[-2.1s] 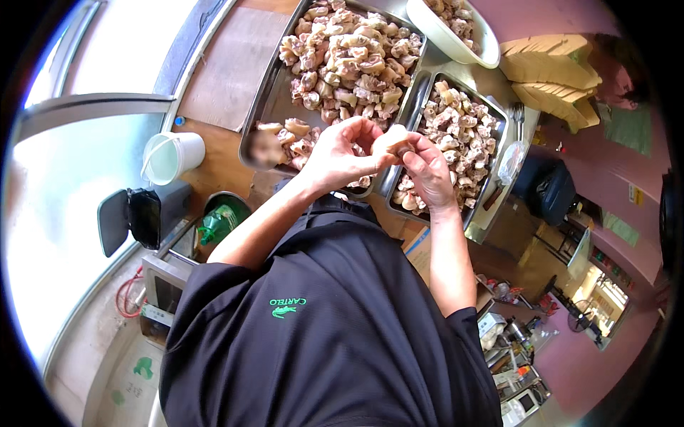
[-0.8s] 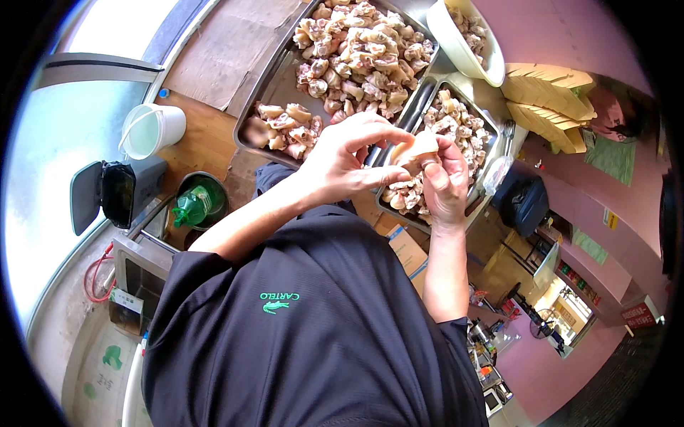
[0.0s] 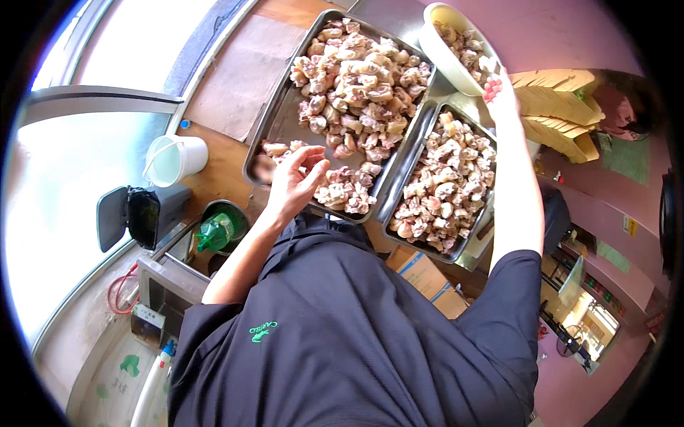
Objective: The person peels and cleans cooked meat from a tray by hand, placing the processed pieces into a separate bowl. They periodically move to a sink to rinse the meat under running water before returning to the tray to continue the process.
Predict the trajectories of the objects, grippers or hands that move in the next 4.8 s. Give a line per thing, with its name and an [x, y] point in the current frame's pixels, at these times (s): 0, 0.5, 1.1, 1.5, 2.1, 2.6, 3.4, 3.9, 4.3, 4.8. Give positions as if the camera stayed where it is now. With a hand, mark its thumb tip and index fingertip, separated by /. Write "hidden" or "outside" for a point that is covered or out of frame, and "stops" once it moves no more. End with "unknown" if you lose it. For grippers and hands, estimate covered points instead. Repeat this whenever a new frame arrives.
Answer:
long pale cooked meat piece: hidden [352, 97] [365, 115] [386, 154] [417, 194] [444, 236] hidden hidden hidden hidden
small cooked meat piece: hidden hidden hidden hidden hidden hidden [348, 142] [350, 140] [352, 156] [341, 160]
left hand: [328, 164]/[326, 152] [356, 99]/[342, 88] [362, 124]/[352, 117] [377, 170]/[367, 148] [379, 193]/[377, 175] [351, 182]/[348, 170] [340, 158]/[338, 151] [345, 160]/[344, 146] [346, 163]/[347, 150] [340, 164]/[336, 155]
right hand: [501, 72]/[495, 80] [422, 175]/[417, 172] [396, 171]/[390, 164] [403, 169]/[391, 150] [432, 202]/[423, 193] [448, 235]/[446, 234] [431, 230]/[436, 224] [402, 216]/[407, 207] [395, 206]/[399, 196] [387, 191]/[391, 181]

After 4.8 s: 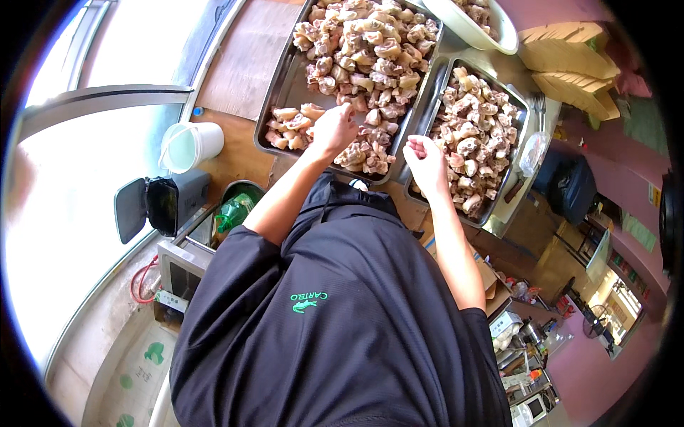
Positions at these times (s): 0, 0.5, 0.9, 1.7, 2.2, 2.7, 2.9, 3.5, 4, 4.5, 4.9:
small cooked meat piece: [356, 121] [333, 122] [333, 122] hidden hidden hidden hidden hidden hidden hidden hidden
pale cooked meat piece: hidden [374, 118] [380, 121] [355, 114] [350, 112] [400, 86] [449, 39] hidden hidden hidden hidden
pale cooked meat piece: hidden hidden hidden hidden hidden hidden hidden hidden hidden [344, 103] [355, 116]
left hand: [355, 124]/[350, 115] [308, 136]/[307, 128] [295, 123]/[294, 116] [347, 118]/[359, 104] [347, 123]/[352, 97] [398, 88]/[399, 81] [448, 44]/[449, 41] [346, 64]/[342, 63] [348, 112]/[342, 94] [349, 110]/[338, 103] [352, 119]/[348, 117]
right hand: [405, 148]/[409, 138] [378, 123]/[376, 117] [376, 126]/[381, 118] [359, 127]/[357, 97] [362, 123]/[365, 98] [416, 134]/[423, 126] [437, 156]/[442, 154] [442, 156]/[442, 153] [408, 144]/[407, 140] [381, 132]/[382, 123] [359, 134]/[361, 105]

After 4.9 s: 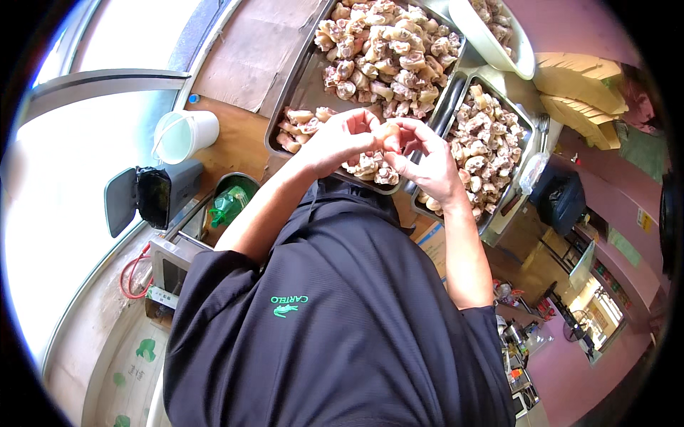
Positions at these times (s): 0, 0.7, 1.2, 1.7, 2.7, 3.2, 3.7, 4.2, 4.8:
pale cooked meat piece: [386, 135] [392, 138] [396, 143] [476, 79] hidden hidden hidden hidden hidden
pinkish cooked meat piece: hidden hidden hidden [382, 109] [366, 111] [351, 113] [341, 133] [339, 148] [412, 153]
left hand: [384, 139]/[377, 134] [380, 151]/[377, 137] [389, 139]/[387, 132] [377, 124]/[376, 121] [337, 136]/[334, 134] [340, 133]/[338, 127] [367, 129]/[372, 130] [369, 137]/[376, 134] [391, 141]/[394, 142]
right hand: [389, 155]/[393, 124] [405, 148]/[393, 129] [391, 162]/[396, 137] [476, 79]/[471, 78] [369, 124]/[375, 108] [359, 126]/[368, 112] [367, 155]/[382, 124] [370, 169]/[388, 127] [391, 176]/[409, 136]

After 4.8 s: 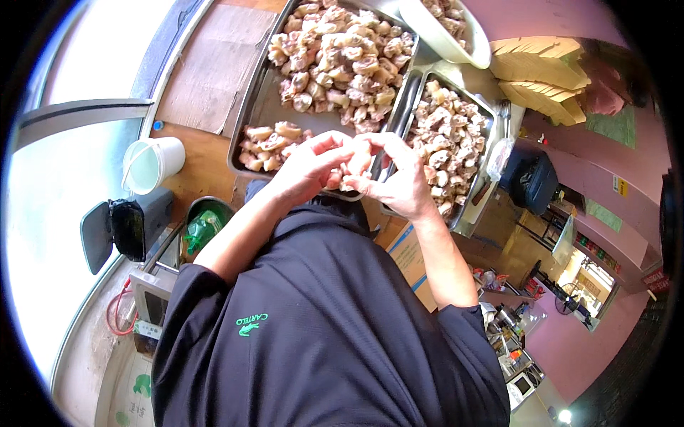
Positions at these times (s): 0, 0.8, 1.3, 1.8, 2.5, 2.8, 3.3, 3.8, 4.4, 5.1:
pinkish cooked meat piece: [359, 156] [459, 124] [492, 140] [473, 153] hidden hidden hidden hidden hidden hidden
pale cooked meat piece: hidden hidden hidden hidden hidden [306, 107] [330, 129] [342, 149] [358, 169] [355, 170]
left hand: [347, 147]/[351, 148] [387, 128]/[385, 131] [405, 136]/[404, 137] [344, 151]/[343, 147] [306, 107]/[300, 92] [314, 112]/[307, 102] [335, 147]/[337, 125] [345, 173]/[349, 136] [329, 167]/[332, 156] [321, 166]/[322, 161]
right hand: [351, 182]/[364, 140] [423, 147]/[396, 115] [451, 149]/[424, 130] [450, 149]/[463, 139] [407, 162]/[411, 155] [385, 158]/[389, 146] [346, 140]/[345, 128] [358, 150]/[348, 140] [364, 185]/[378, 158] [359, 185]/[375, 160]

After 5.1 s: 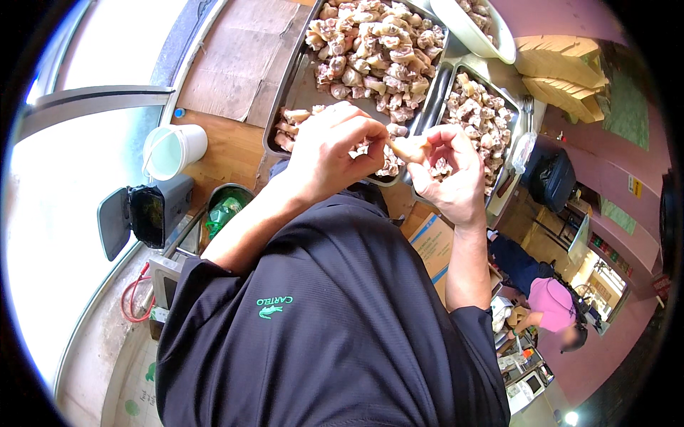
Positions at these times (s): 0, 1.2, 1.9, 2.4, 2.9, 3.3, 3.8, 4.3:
pale cooked meat piece: [409, 148] [452, 138] [471, 164] hidden hidden hidden hidden hidden
pale cooked meat piece: hidden hidden hidden hidden [347, 71] [361, 71] [415, 110] [431, 130]
left hand: [377, 142]/[380, 137] [252, 119]/[256, 122] [241, 205]/[239, 210] [252, 194]/[247, 195] [249, 207]/[246, 207] [249, 132]/[248, 127] [391, 134]/[387, 122] [418, 147]/[409, 142]
right hand: [411, 163]/[427, 140] [456, 148]/[462, 138] [473, 160]/[482, 162] [376, 90]/[376, 77] [348, 78]/[346, 69] [359, 75]/[357, 71] [425, 120]/[414, 102] [440, 141]/[431, 123]

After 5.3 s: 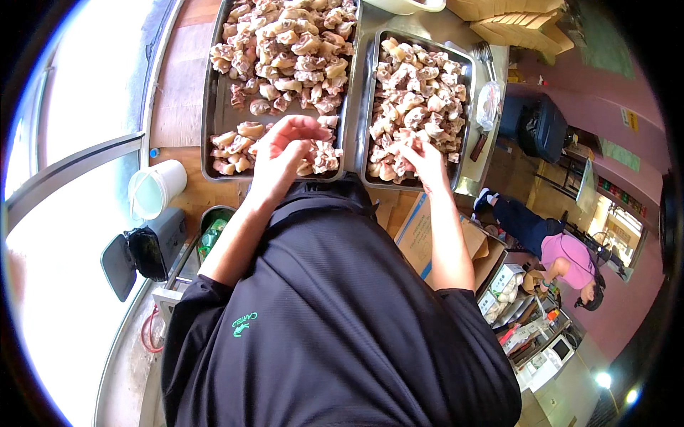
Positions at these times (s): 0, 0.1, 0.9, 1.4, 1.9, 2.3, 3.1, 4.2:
pale cooked meat piece: [407, 143] [413, 158] hidden hidden hidden hidden hidden hidden
meat piece with orange-brown patch: hidden hidden hidden hidden [232, 89] [289, 102] [306, 129] [297, 125]
left hand: [306, 139]/[315, 128] [281, 145]/[289, 144] [204, 231]/[212, 245] [215, 229]/[215, 233] [192, 204]/[193, 200] [229, 146]/[234, 137] [289, 157]/[282, 142] [277, 147]/[277, 133]
right hand: [403, 146]/[401, 146] [407, 157]/[410, 158] [281, 109]/[280, 94] [247, 98]/[244, 95] [238, 95]/[237, 92] [302, 104]/[287, 97] [317, 147]/[305, 110] [307, 141]/[297, 105]

